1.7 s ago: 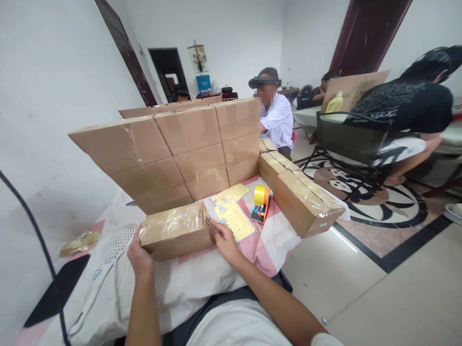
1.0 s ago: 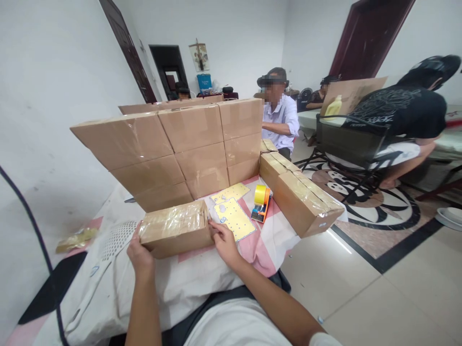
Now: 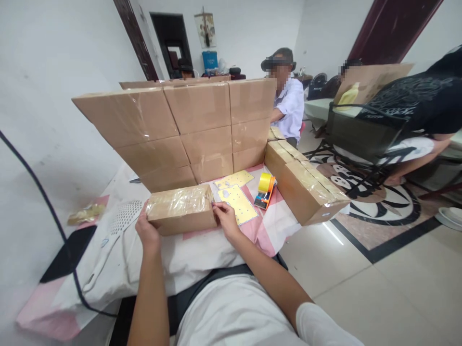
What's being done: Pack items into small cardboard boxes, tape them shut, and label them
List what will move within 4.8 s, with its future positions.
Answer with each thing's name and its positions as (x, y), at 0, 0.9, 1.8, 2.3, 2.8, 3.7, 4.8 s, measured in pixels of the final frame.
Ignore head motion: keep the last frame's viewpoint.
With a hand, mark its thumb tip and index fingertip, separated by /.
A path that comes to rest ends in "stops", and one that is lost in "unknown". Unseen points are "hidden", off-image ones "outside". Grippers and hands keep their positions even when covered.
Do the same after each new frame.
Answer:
small cardboard box: (181, 210) (179, 211) (312, 254) (313, 220) (314, 197) (291, 170) (294, 173)
small cardboard box: (313, 192) (313, 192) (313, 192) (313, 192) (284, 165) (274, 147) (277, 148)
small cardboard box: (282, 158) (282, 158) (282, 158) (282, 158) (271, 140) hidden hidden
small blue and white sticker: (214, 205) (213, 208) hidden hidden hidden hidden (301, 188)
right hand: (214, 208)/(212, 205) (207, 223)/(218, 194) (321, 310)/(388, 279) unknown

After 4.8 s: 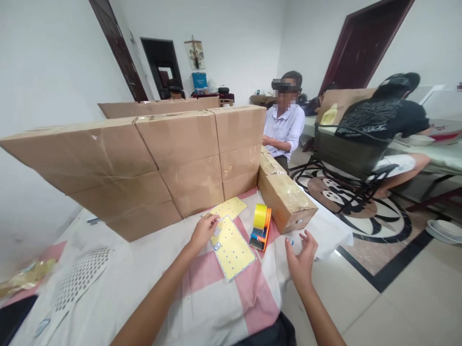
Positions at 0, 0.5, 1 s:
left hand: (217, 221)/(222, 220) (215, 224)/(216, 227) (216, 227)/(220, 229)
right hand: (288, 240)/(304, 230) (284, 232)/(301, 221) (281, 233)/(300, 218)

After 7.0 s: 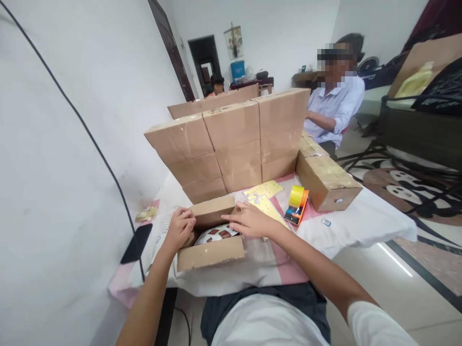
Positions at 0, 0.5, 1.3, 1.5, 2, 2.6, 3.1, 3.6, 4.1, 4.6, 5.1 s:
small cardboard box: (211, 236) (210, 238) (214, 238) (216, 239) (218, 238) (220, 231) (220, 231) (218, 226) stops
left hand: (193, 219)/(192, 231) (193, 219)/(195, 226) (184, 217)/(183, 211) (180, 220)/(196, 227) (182, 222)/(197, 230) (193, 238)/(197, 221) (191, 237)/(194, 237) (188, 243)/(188, 233) (179, 245)/(182, 236) (176, 245)/(181, 238) (178, 247)/(184, 241)
right hand: (231, 228)/(222, 218) (229, 235)/(229, 238) (236, 208)/(234, 195) (239, 216)/(235, 220) (246, 251)/(239, 225) (244, 223)/(244, 199) (270, 215)/(268, 209) (263, 212)/(258, 211) (250, 212)/(250, 211) (252, 210)/(248, 208) (250, 212)/(245, 212)

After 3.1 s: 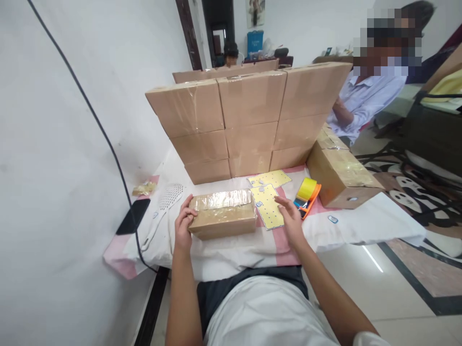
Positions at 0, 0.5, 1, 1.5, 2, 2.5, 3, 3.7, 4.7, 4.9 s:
left hand: (192, 216)/(195, 218) (188, 222)/(189, 213) (179, 223)/(182, 215) (176, 224)/(182, 217) (178, 226)/(185, 220) (181, 225)/(188, 222) (181, 226)/(187, 221) (184, 226)/(190, 221) (197, 219)/(203, 215) (197, 220)/(203, 215)
right hand: (278, 205)/(276, 198) (268, 201)/(263, 199) (253, 199)/(253, 198) (257, 197)/(251, 195) (254, 199)/(249, 199) (258, 195)/(254, 191) (260, 185)/(258, 191) (257, 198)/(256, 200) (257, 205)/(257, 215) (255, 204)/(255, 213)

